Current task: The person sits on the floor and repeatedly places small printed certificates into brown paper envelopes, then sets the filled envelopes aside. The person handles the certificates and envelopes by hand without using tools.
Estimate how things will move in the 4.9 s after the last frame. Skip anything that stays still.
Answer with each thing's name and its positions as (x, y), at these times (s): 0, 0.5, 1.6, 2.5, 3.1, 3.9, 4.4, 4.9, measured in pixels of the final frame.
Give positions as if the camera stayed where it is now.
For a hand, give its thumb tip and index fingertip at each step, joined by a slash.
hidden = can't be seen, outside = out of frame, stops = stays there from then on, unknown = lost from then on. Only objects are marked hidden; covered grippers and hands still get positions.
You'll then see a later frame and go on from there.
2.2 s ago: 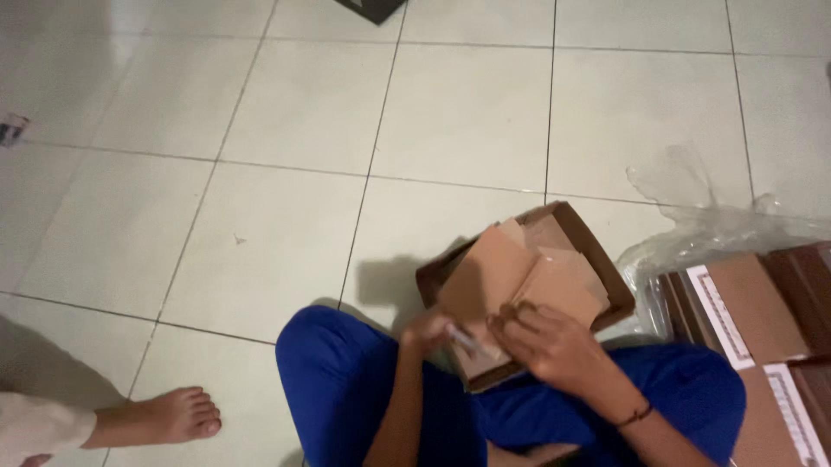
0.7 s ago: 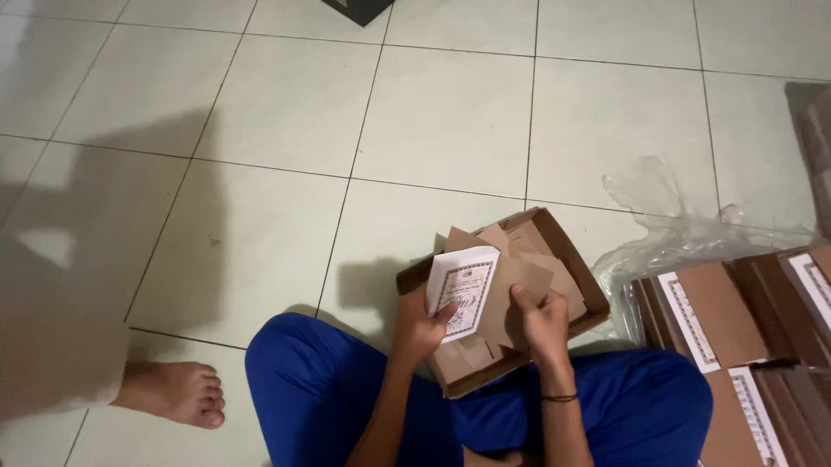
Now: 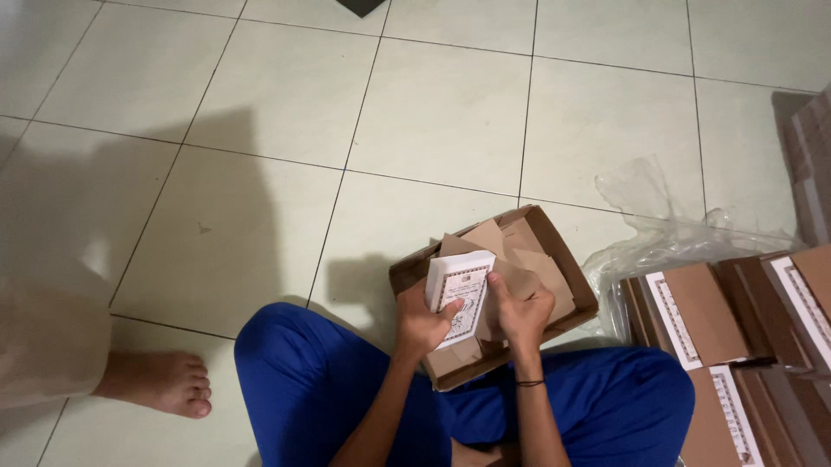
white printed booklet: (461, 297) (463, 293) (416, 286) (459, 303) (436, 292) (455, 295) (667, 403) outside
brown paper cover: (514, 288) (507, 290) (458, 269) (522, 266) (496, 261) (531, 286) stops
left hand: (459, 300)/(447, 291) (464, 301)/(453, 290) (425, 281)/(411, 279) (455, 302)/(443, 290) (435, 290)/(421, 283) (444, 298)/(424, 278) (562, 390)/(553, 366) outside
right hand: (488, 275)/(502, 282) (491, 265)/(497, 273) (456, 295)/(470, 277) (517, 277)/(532, 286) (508, 284)/(511, 283) (485, 307)/(480, 303) (636, 441)/(633, 415) outside

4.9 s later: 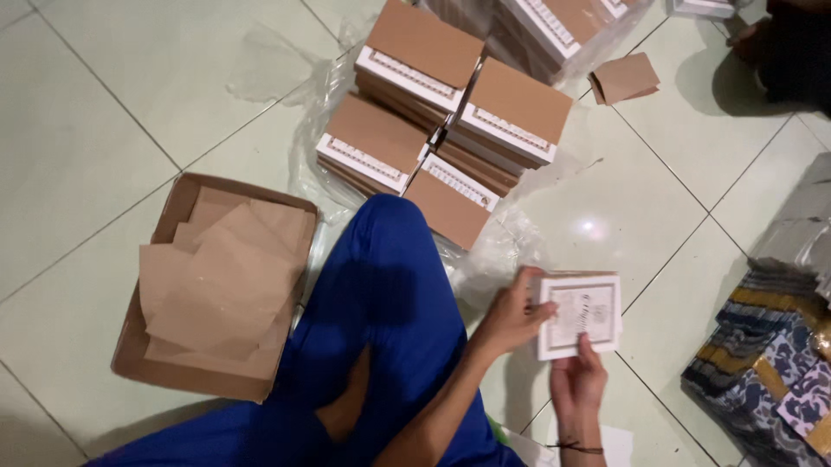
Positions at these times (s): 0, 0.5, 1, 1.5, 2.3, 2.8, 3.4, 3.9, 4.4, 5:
white printed booklet: (579, 315) (597, 308) (554, 309) hidden hidden hidden hidden hidden hidden hidden
white printed booklet: (364, 160) (364, 160) (364, 160) (331, 147) (166, 311) (203, 283) (184, 330) (159, 331) (174, 327) (193, 319)
brown paper cover: (377, 134) (377, 134) (377, 134) (338, 125) (156, 330) (177, 292) (193, 303) (220, 270) (248, 269) (228, 262)
left hand: (552, 307)/(546, 280) (474, 276)/(478, 266) (277, 253)/(276, 248) (225, 280)/(233, 273) (102, 344)/(83, 321) (206, 326)/(84, 310) (164, 325)/(190, 309) (112, 341)/(98, 320) (134, 339)/(104, 314) (161, 313)/(123, 313)
right hand: (581, 335)/(585, 310) (574, 309)/(577, 334) (332, 169)/(343, 111) (327, 182)/(317, 135) (141, 298)/(155, 266) (209, 287)/(215, 294) (145, 365)/(141, 298) (196, 301)/(202, 265) (201, 272)/(224, 259) (151, 291)/(187, 273)

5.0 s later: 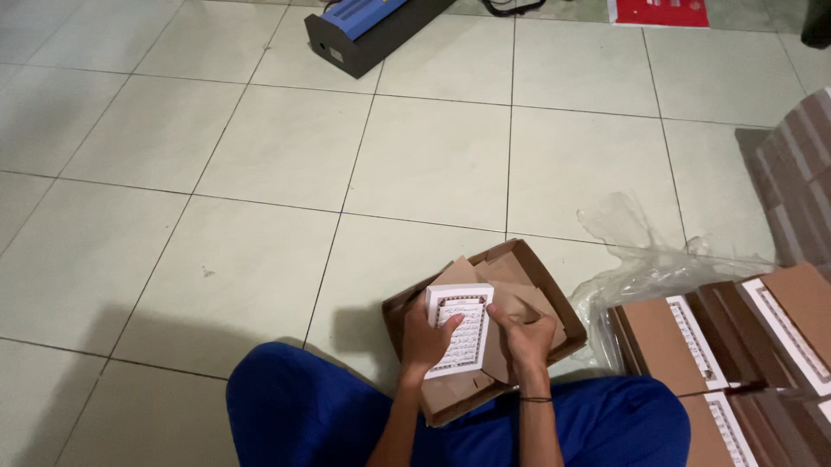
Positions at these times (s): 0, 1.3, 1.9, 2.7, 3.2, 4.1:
white printed booklet: (458, 330) (439, 316) (436, 312) (461, 315) (492, 343) (435, 315)
brown paper cover: (517, 322) (494, 296) (498, 291) (487, 276) (560, 346) (478, 300)
left hand: (468, 315)/(440, 291) (440, 299)/(414, 291) (433, 299)/(415, 290) (456, 332)/(441, 317) (461, 319)/(460, 308) (435, 303)/(440, 307)
right hand: (481, 299)/(500, 307) (480, 311)/(501, 309) (488, 316)/(490, 329) (514, 321)/(472, 330) (542, 326)/(524, 307) (449, 338)/(462, 296)

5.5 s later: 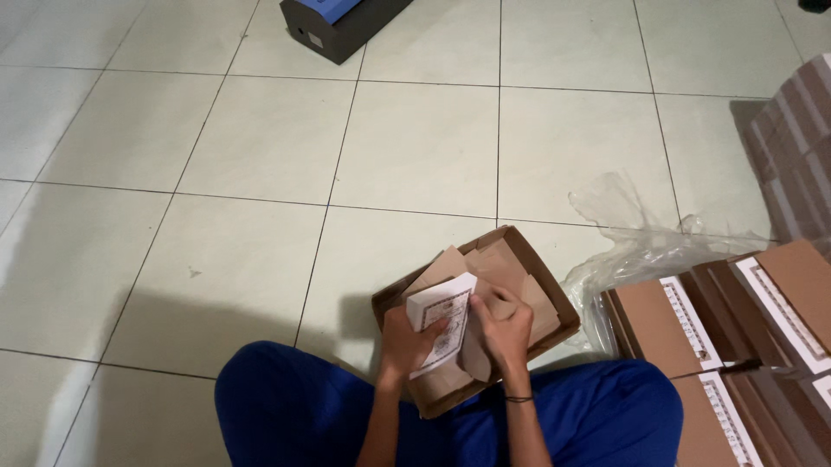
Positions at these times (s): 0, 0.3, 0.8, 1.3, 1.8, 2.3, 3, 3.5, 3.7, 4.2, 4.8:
white printed booklet: (440, 322) (433, 325) (415, 319) (410, 306) (416, 312) (427, 312) (449, 298) (609, 403) outside outside outside
brown paper cover: (491, 324) (493, 329) (480, 304) (463, 273) (467, 279) (510, 284) (490, 291) stops
left hand: (446, 322)/(439, 310) (445, 316)/(416, 306) (418, 307)/(405, 306) (416, 295)/(403, 295) (420, 297)/(406, 299) (424, 300)/(404, 304) (436, 301)/(426, 288) (563, 375)/(559, 374) outside/(708, 465) outside (547, 372)/(552, 369)
right hand: (473, 295)/(487, 288) (472, 297)/(480, 300) (486, 307)/(489, 297) (452, 306)/(468, 303) (467, 303)/(472, 309) (507, 289)/(516, 293) (475, 320)/(465, 310) (638, 424)/(636, 414) outside outside (630, 333)/(677, 297)

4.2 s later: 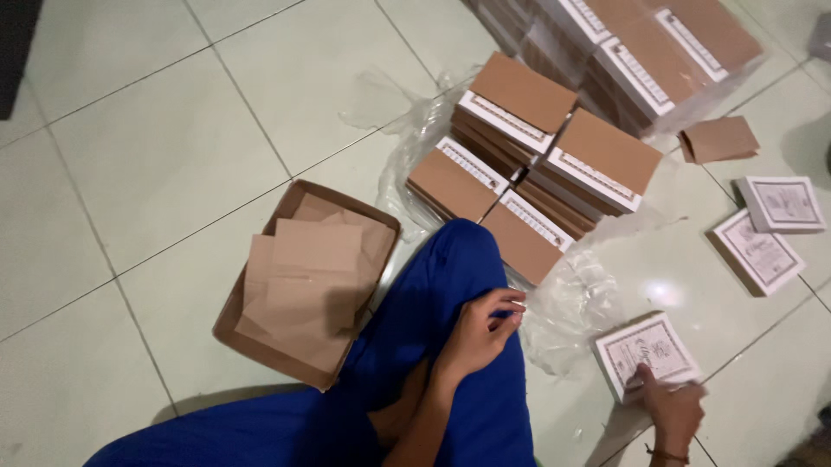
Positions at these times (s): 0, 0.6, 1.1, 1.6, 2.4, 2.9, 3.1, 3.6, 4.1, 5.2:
white printed booklet: (647, 355) (616, 344) hidden hidden hidden hidden hidden hidden hidden hidden
white printed booklet: (471, 166) (471, 166) (448, 158) (315, 300) (278, 314) (284, 319) (279, 321) (289, 315) (282, 321) (288, 330)
brown paper cover: (452, 185) (452, 185) (431, 180) (340, 302) (305, 281) (333, 270) (316, 272) (324, 270) (325, 273) (328, 283)
left hand: (516, 317)/(523, 301) (361, 297)/(367, 290) (333, 313)/(341, 301) (256, 320)/(284, 304) (238, 322)/(239, 314) (242, 320)/(244, 315) (241, 321)/(240, 313) (273, 317)/(245, 310) (262, 323)/(238, 314) (264, 328)/(255, 325)
right hand: (643, 368)/(675, 380) (425, 212)/(439, 160) (437, 195)/(440, 165) (330, 322)/(308, 306) (305, 306)/(291, 277) (321, 288)/(318, 274) (284, 304)/(299, 286) (300, 285)/(312, 286) (298, 291)/(308, 285) (316, 289)/(324, 270)

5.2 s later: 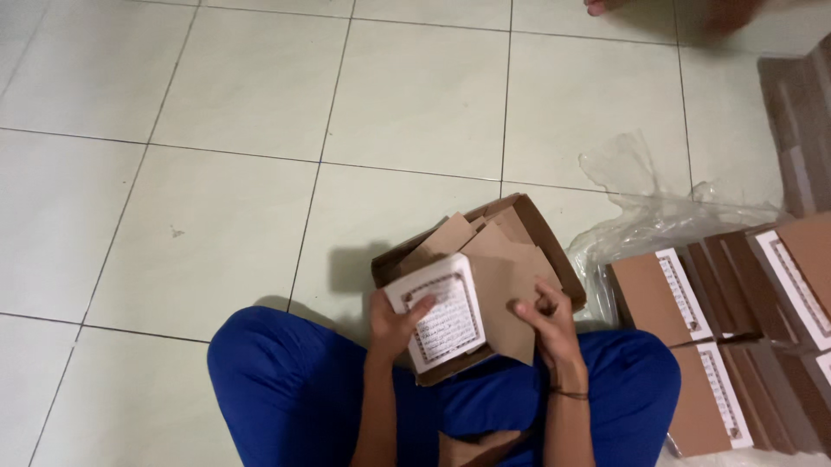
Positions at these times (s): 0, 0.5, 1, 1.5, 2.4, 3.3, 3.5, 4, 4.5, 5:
white printed booklet: (438, 311) (441, 307) (448, 312) (440, 299) (450, 309) (429, 293) (433, 289) (450, 303) (469, 305) (446, 317)
brown paper cover: (504, 301) (498, 269) (507, 263) (495, 253) (517, 282) (459, 278) (475, 273) (511, 293) (526, 273) (523, 310)
left hand: (438, 302)/(427, 291) (437, 286)/(425, 290) (443, 293)/(433, 292) (435, 294)/(413, 281) (450, 299)/(452, 307) (426, 287)/(432, 283) (434, 289)/(435, 286) (440, 288)/(438, 302) (471, 310)/(458, 289) (444, 310)/(433, 291)
right hand: (504, 304)/(518, 291) (476, 288)/(508, 282) (507, 281)/(516, 286) (502, 292)/(502, 302) (553, 303)/(524, 281) (433, 317)/(467, 270) (452, 309)/(467, 276) (498, 293)/(500, 299) (505, 288)/(513, 303) (523, 300)/(540, 309)

